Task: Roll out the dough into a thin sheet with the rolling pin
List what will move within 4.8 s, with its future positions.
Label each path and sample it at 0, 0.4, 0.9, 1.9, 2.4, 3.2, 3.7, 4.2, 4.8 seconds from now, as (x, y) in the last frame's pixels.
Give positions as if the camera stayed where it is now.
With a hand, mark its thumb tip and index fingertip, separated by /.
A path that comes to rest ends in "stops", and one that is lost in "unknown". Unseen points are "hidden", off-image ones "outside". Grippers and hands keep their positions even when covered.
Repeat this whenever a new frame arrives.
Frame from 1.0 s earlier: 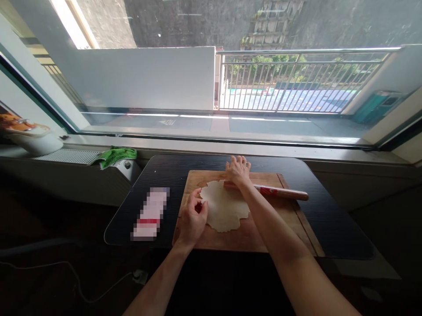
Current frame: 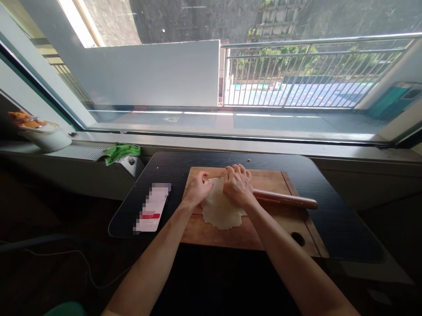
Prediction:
flat sheet of pale dough: (222, 205) (227, 208) (228, 209) (233, 213) (232, 212) (229, 201) (234, 200) (233, 201) (230, 205)
wooden rolling pin: (272, 197) (270, 191) (266, 187) (269, 192) (268, 191) (273, 199) (266, 185) (265, 183) (265, 194)
left hand: (211, 181)/(210, 173) (212, 186)/(210, 175) (214, 184)/(212, 173) (216, 189)/(218, 189) (216, 186)/(220, 188) (214, 193)/(213, 197) stops
right hand: (227, 166)/(226, 164) (230, 166)/(229, 160) (230, 172)/(231, 163) (231, 174)/(231, 165) (234, 168)/(236, 165) (237, 172)/(238, 172) (231, 168)/(233, 164) (233, 167)/(233, 165) (230, 172)/(229, 166)

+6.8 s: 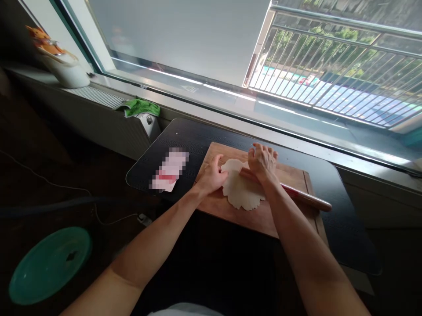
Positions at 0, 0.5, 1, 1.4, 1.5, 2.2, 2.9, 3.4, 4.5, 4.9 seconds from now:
wooden rolling pin: (284, 189) (286, 191) (285, 203) (283, 204) (285, 196) (278, 198) (278, 197) (266, 189) (273, 174) (275, 177)
right hand: (252, 151)/(252, 149) (251, 154)/(252, 155) (247, 155)/(248, 151) (246, 157)/(246, 151) (248, 156)/(249, 148) (239, 152)/(241, 145) (236, 149)/(241, 144) (241, 147)/(244, 149) (242, 146)/(243, 148) (241, 153)/(240, 151)

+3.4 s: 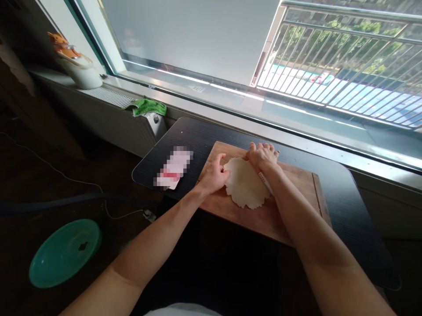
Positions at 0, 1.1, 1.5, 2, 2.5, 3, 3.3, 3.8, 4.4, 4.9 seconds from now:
wooden rolling pin: (272, 190) (280, 174) (282, 177) (277, 168) (276, 166) (277, 168) (278, 171) (277, 167) (301, 177) (292, 186)
left hand: (227, 171)/(226, 154) (229, 171)/(227, 154) (229, 173)/(227, 154) (228, 173)/(226, 154) (227, 173)/(225, 155) (227, 173)/(225, 155) (228, 174)/(226, 155) (227, 174)/(226, 156) (242, 164)/(239, 152) (227, 168)/(220, 148)
right hand: (246, 145)/(249, 148) (248, 144)/(249, 147) (246, 152)/(245, 150) (246, 144)/(247, 139) (243, 142)/(246, 137) (241, 143)/(243, 140) (241, 147)/(244, 143) (243, 145)/(245, 141) (298, 161)/(293, 170) (275, 163)/(271, 162)

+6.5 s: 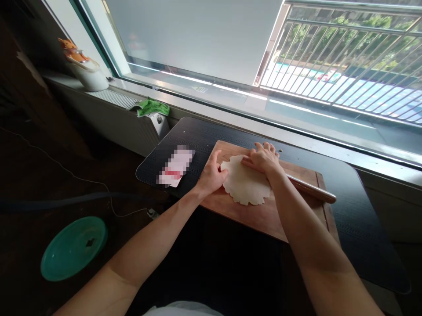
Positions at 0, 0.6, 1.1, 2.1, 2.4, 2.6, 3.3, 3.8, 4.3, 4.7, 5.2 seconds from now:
wooden rolling pin: (288, 179) (287, 187) (287, 178) (286, 178) (286, 178) (285, 178) (283, 172) (318, 203) (298, 193) (291, 194) (288, 185)
left hand: (225, 170)/(220, 151) (225, 170)/(221, 151) (225, 170)/(221, 151) (225, 171)/(222, 151) (226, 171)/(222, 151) (225, 171)/(222, 151) (224, 171)/(220, 152) (243, 164)/(243, 148) (231, 173)/(230, 148) (224, 169)/(222, 147) (223, 169)/(222, 147)
right hand: (251, 153)/(252, 150) (248, 154)/(246, 151) (250, 148)/(252, 145) (248, 145)/(252, 146) (246, 148)/(249, 146) (247, 148)/(250, 144) (256, 139)/(258, 136) (302, 178)/(296, 183) (286, 173)/(279, 180) (252, 153)/(254, 151) (249, 156)/(253, 151)

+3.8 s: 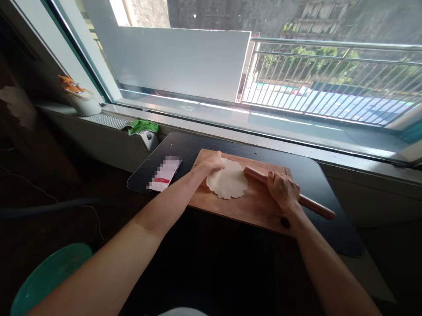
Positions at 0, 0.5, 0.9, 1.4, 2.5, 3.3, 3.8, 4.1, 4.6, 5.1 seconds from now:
wooden rolling pin: (288, 192) (270, 185) (265, 187) (262, 180) (260, 184) (258, 182) (257, 176) (256, 177) (254, 173) (255, 170)
left hand: (223, 166)/(224, 153) (213, 174)/(211, 153) (208, 172)/(205, 154) stops
right hand: (272, 172)/(270, 178) (258, 169)/(256, 177) (230, 156)/(233, 155) (228, 159)/(232, 156) (224, 159)/(226, 154) (223, 158)/(225, 152) (225, 155)/(226, 149) (222, 157)/(222, 151) (222, 155)/(223, 148) (222, 154)/(228, 145)

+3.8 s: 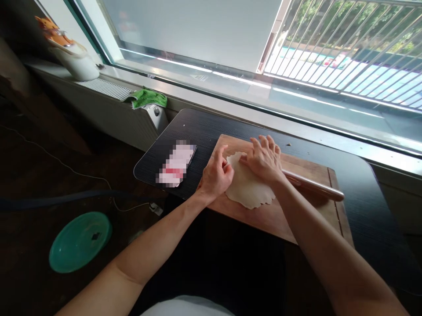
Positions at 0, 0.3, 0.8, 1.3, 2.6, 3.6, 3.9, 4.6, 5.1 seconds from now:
flat sheet of pale dough: (249, 182) (247, 183) (249, 180) (249, 180) hidden (238, 183) (243, 182) stops
wooden rolling pin: (290, 177) (289, 179) (286, 173) (286, 168) (313, 187) (290, 196) (290, 186) (288, 182) (285, 180)
right hand: (250, 146)/(251, 138) (247, 149)/(246, 141) (246, 146)/(247, 136) (245, 144)/(253, 132) (317, 172)/(308, 175) (248, 160)/(250, 151) (254, 149)/(257, 144) (249, 148)/(251, 140) (250, 144)/(253, 138)

